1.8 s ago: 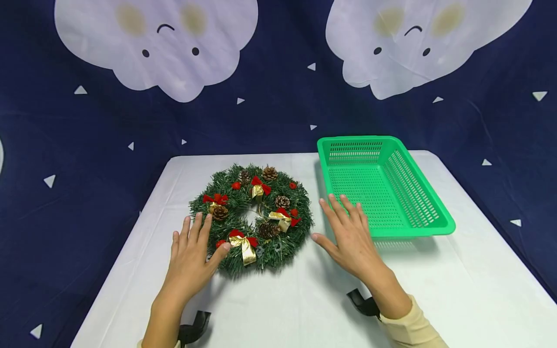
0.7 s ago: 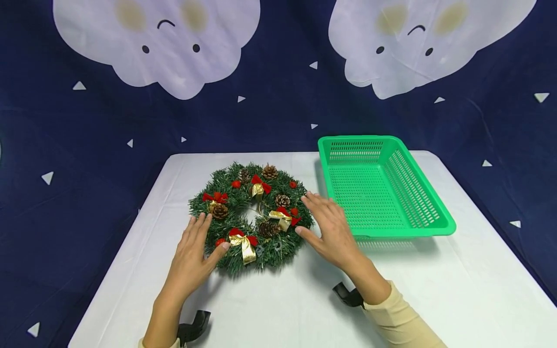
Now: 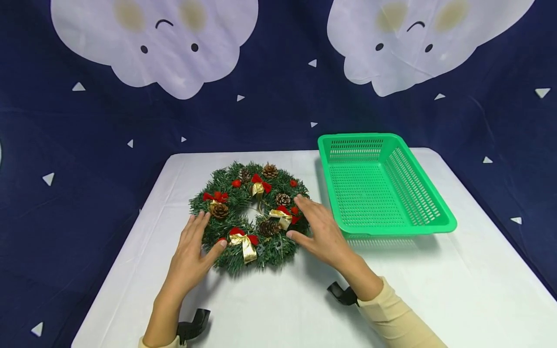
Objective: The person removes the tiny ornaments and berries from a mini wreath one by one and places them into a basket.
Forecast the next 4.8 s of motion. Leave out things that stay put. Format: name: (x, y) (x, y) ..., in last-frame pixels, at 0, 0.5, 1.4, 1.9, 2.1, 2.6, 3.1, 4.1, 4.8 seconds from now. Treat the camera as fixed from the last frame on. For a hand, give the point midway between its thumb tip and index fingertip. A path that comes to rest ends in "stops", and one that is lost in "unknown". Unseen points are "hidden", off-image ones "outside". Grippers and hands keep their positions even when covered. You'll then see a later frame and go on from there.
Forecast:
right hand: (292, 216) (282, 222) (270, 222) (266, 226) (265, 226) (264, 227) (262, 228) (263, 230) (262, 225)

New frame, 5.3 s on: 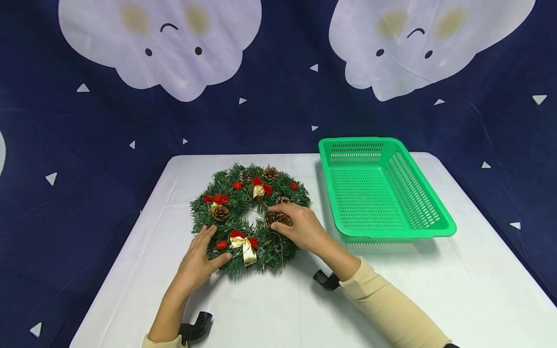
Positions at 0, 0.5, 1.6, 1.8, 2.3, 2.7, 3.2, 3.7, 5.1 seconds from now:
white-tipped pine cone: (278, 218) (288, 209) (324, 200) (328, 201) (346, 199) (357, 197) (363, 195) (367, 194) (370, 196)
right hand: (270, 218) (281, 209) (321, 199) (325, 199) (343, 196) (354, 195) (360, 192) (364, 191) (365, 193)

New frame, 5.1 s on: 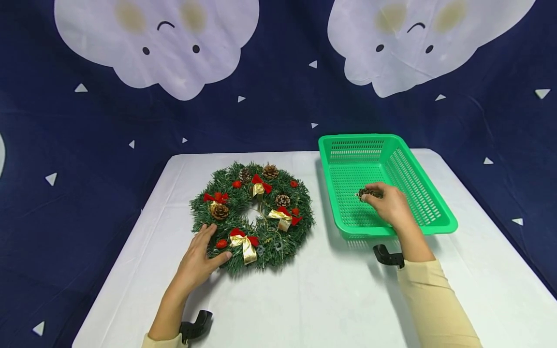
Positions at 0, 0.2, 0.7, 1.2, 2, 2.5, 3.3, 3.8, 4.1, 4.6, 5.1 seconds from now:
white-tipped pine cone: (370, 193) (371, 192) (371, 192) (379, 214) stops
right hand: (365, 191) (367, 190) (367, 190) (367, 188) (349, 184) (332, 185) (305, 184) (289, 191) (284, 191) (281, 195) (281, 197)

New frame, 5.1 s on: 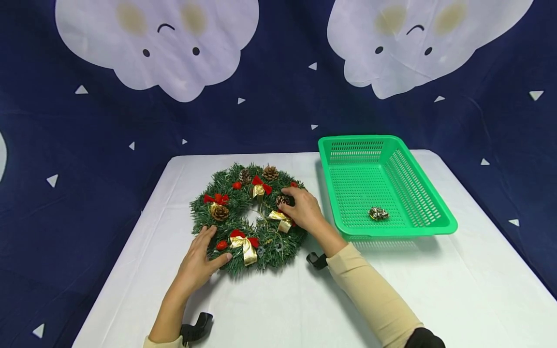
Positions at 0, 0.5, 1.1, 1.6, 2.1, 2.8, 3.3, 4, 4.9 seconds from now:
round white-tipped pine cone: (284, 201) (284, 201) (283, 201) (284, 200) (284, 197) (292, 186) (303, 185) (328, 183) (344, 184)
right hand: (281, 198) (280, 200) (281, 201) (280, 199) (281, 196) (290, 185) (302, 184) (327, 182) (345, 182)

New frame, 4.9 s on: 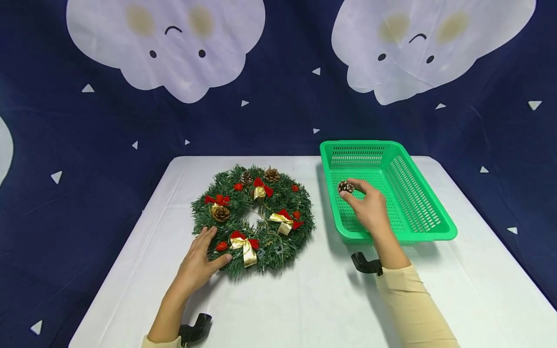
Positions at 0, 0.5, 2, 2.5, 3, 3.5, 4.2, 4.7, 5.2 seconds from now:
round white-tipped pine cone: (346, 188) (349, 188) (360, 197) (348, 214) stops
right hand: (346, 186) (350, 187) (358, 196) (358, 198) (356, 195) (338, 186) (313, 178) (296, 175) (284, 169)

